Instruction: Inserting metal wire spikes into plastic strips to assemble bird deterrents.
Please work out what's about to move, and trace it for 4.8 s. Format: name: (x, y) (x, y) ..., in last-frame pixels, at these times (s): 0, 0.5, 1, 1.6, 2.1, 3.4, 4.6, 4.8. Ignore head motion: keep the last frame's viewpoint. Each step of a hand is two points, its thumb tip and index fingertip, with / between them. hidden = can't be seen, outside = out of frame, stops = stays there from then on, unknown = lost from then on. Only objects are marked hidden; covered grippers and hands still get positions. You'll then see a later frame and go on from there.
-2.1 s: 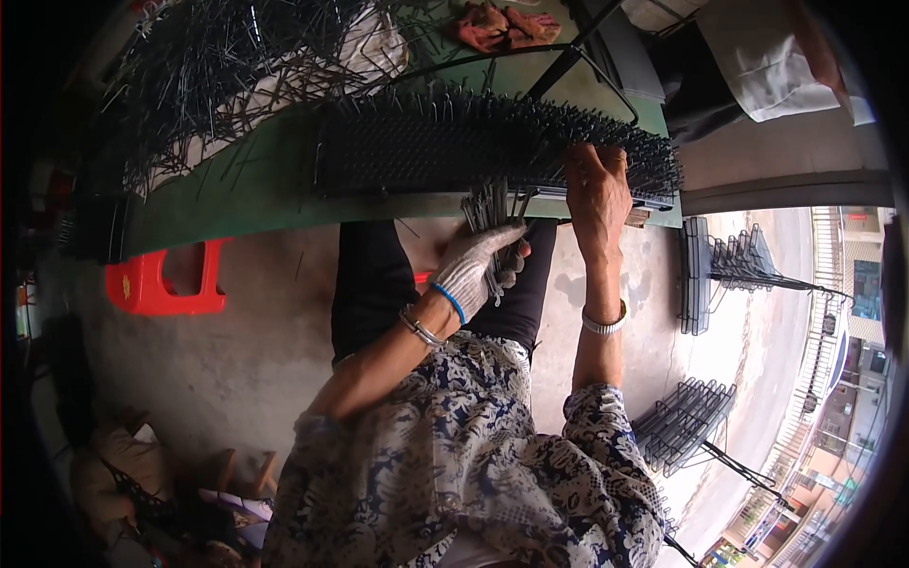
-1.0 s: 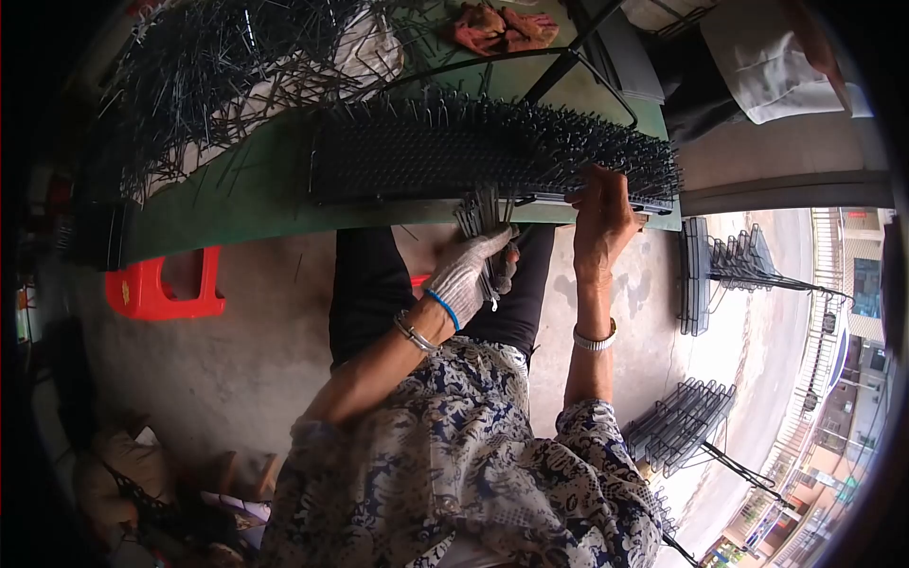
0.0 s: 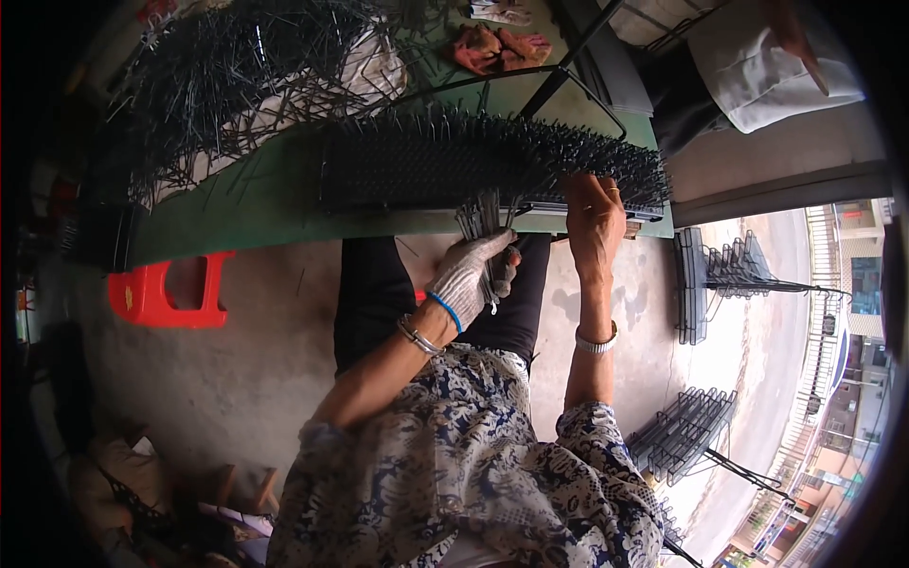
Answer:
bundle of metal wire spikes: (484, 226) (481, 218) (465, 213) stops
left hand: (507, 232)/(514, 241) (502, 226)/(512, 233) (486, 212)/(495, 223) (493, 216)/(497, 231) (496, 216)/(502, 226) (486, 216)/(492, 224) stops
right hand: (573, 187)/(573, 184) (529, 197)/(526, 200) (556, 144)/(557, 143) (526, 143)/(525, 134) (525, 183)/(520, 184) (558, 161)/(558, 158) (568, 151)/(572, 148) (561, 145)/(563, 142)

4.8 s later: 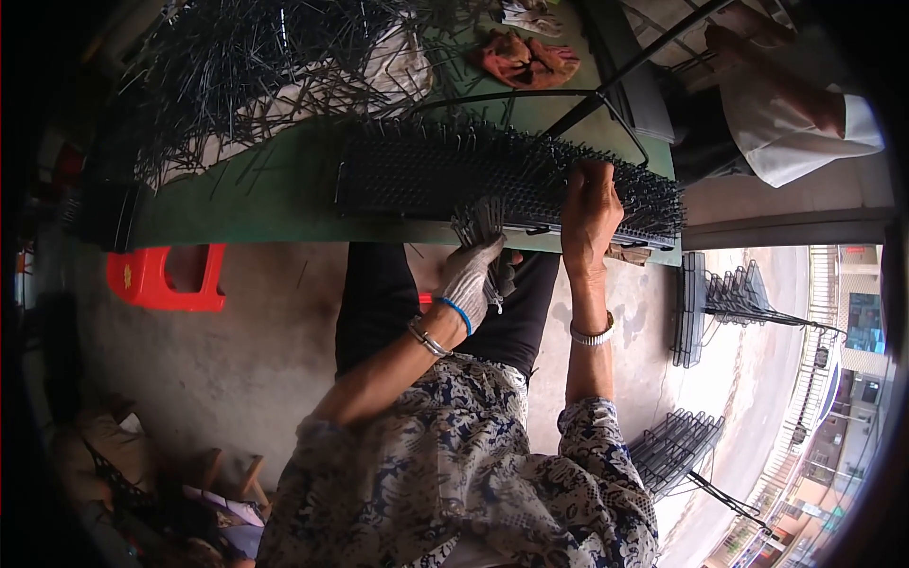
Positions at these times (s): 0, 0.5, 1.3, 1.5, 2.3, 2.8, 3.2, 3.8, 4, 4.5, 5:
right hand: (583, 169)/(586, 167) (564, 171)/(564, 165) (584, 169)/(584, 166) (582, 173)/(582, 169) (582, 175)/(581, 171) (568, 176)/(568, 173) (562, 167)/(563, 165) (548, 163)/(549, 162) (549, 164)/(550, 163) (560, 165)/(561, 165) (539, 201)/(543, 192)

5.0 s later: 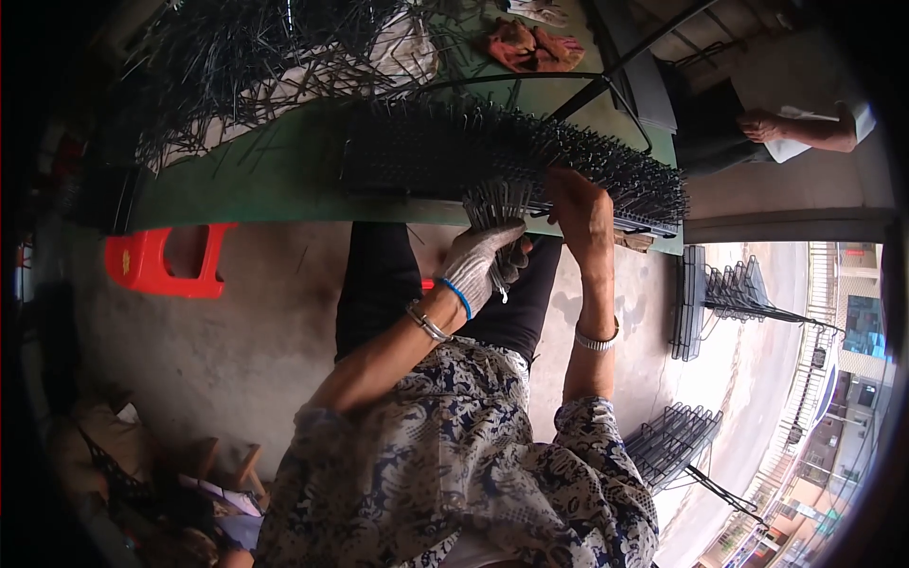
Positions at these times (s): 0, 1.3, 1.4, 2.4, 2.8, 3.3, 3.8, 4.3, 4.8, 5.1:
bundle of metal wire spikes: (496, 213) (495, 212) (494, 212) (493, 217) (491, 213) (486, 212) (488, 212) (490, 207) (485, 205) (503, 186)
single metal wire spike: hidden hidden hidden hidden hidden (544, 215) (570, 188) hidden hidden hidden
left hand: (517, 225)/(521, 231) (514, 221)/(516, 228) (515, 222)/(516, 229) (516, 228)/(517, 237) (511, 224)/(514, 230) (512, 218)/(518, 222) (511, 215)/(519, 220) (509, 214)/(517, 218) (500, 208)/(508, 219) (501, 180)/(511, 189)
right hand: (546, 183)/(549, 176) (567, 164)/(572, 146) (561, 170)/(566, 151) (567, 166)/(567, 161) (564, 170)/(565, 160) (574, 195)/(569, 192) (594, 168)/(592, 166) (589, 161)/(584, 160) (571, 173)/(570, 165) (584, 221)/(566, 182)

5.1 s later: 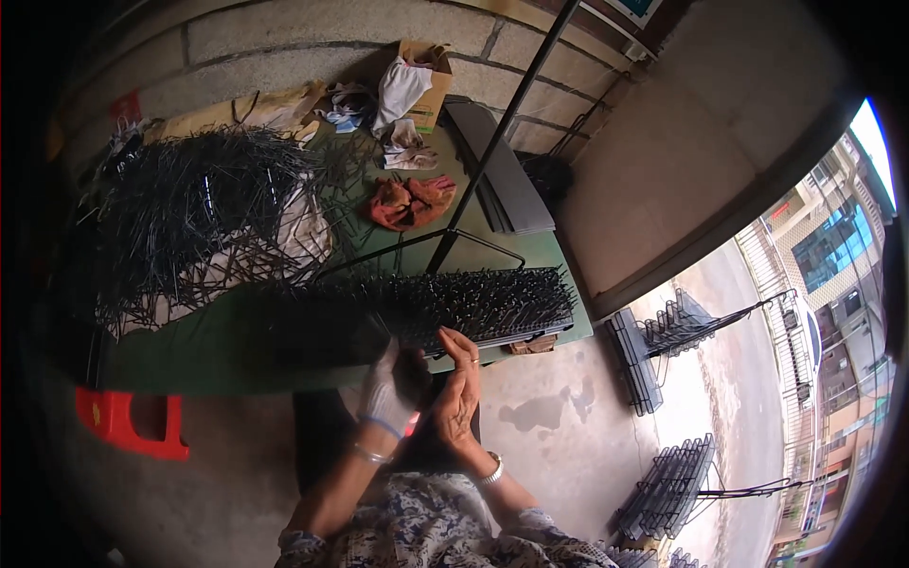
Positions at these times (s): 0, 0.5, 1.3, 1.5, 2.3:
bundle of metal wire spikes: (398, 345) (395, 372) (407, 374) stops
left hand: (395, 341)/(405, 346) (413, 374)/(418, 372) (425, 378)/(433, 382) stops
right hand: (460, 359)/(442, 330) (420, 355)/(418, 358) (446, 353)/(450, 357) (465, 345)/(467, 344) (461, 316)/(461, 311)

